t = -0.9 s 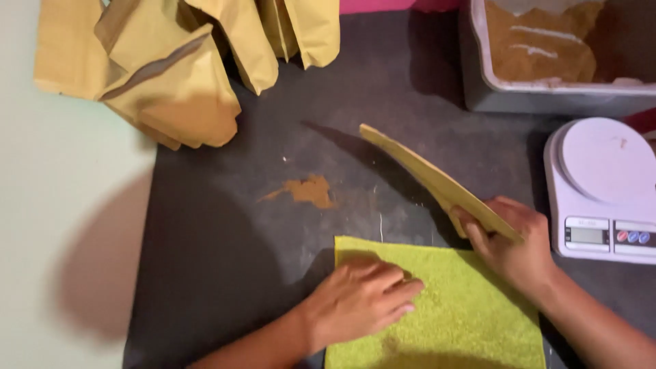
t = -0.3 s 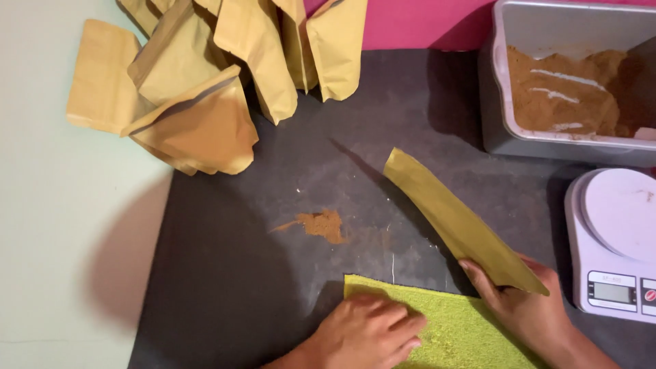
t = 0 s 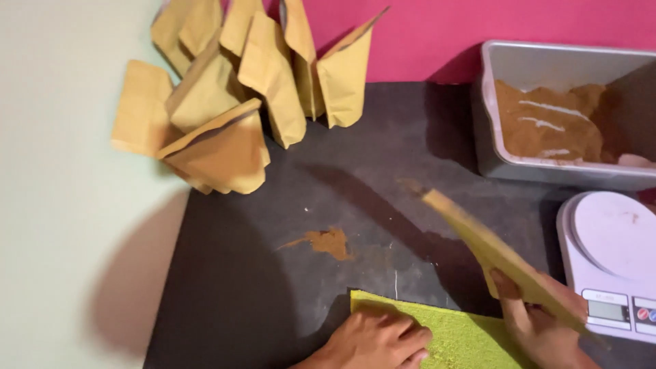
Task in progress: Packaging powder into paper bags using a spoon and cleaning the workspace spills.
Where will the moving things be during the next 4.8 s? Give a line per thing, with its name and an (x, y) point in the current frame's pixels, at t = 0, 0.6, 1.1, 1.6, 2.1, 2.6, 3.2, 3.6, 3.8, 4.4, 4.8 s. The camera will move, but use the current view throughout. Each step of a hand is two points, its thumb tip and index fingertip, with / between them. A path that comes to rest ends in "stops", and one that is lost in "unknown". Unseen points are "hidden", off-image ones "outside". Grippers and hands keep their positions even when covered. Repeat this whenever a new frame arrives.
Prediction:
brown paper pouch: (502, 261) (503, 239) (485, 235) (466, 231) (467, 230) (484, 237) (481, 228) (467, 227) (472, 225) (469, 236) (460, 249)
left hand: (419, 343)/(416, 340) (419, 347)/(420, 342) (412, 346)/(415, 339) (405, 344)/(423, 330) (406, 343)/(417, 337) (408, 345)/(415, 341) (414, 344)/(426, 331) (413, 342)/(413, 339) (409, 345)/(425, 329) (410, 343)/(421, 330) (411, 343)/(410, 340)
right hand: (495, 276)/(498, 285) (492, 281)/(506, 282) (484, 276)/(493, 279) (474, 275)/(485, 284) (472, 280)/(471, 266) (481, 271)/(493, 287) (483, 276)/(491, 266) (479, 267)/(484, 273) (482, 268)/(496, 286) (478, 274)/(487, 284) (474, 271)/(474, 271)

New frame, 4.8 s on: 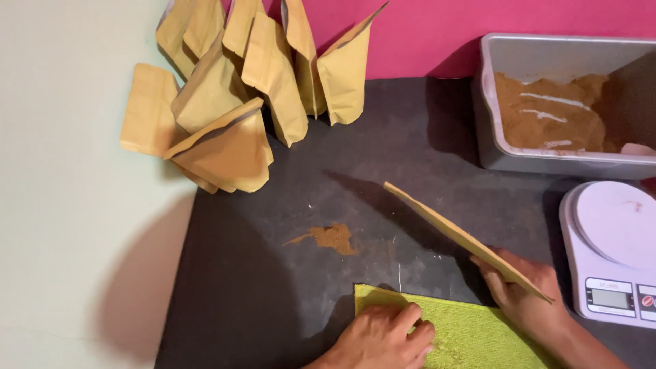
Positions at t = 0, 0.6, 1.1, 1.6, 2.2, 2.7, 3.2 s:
brown paper pouch: (466, 241) (461, 227) outside (631, 203) (627, 202) (455, 141) (261, 166)
gray plastic tub of brown powder: (569, 106) (569, 106) (533, 101) (473, 109) (446, 137) (478, 153) (478, 153)
left hand: (420, 335)/(418, 331) (429, 326)/(431, 318) (479, 101)/(465, 114) (409, 107)/(397, 107) (362, 142)/(356, 139) (394, 118)/(357, 61) (253, 130)/(145, 9)
right hand: (481, 263)/(480, 262) (489, 259)/(480, 253) (586, 237)/(624, 234) (570, 242)/(598, 235) (560, 242)/(591, 228) (473, 207)/(484, 194) (505, 187)/(510, 141)

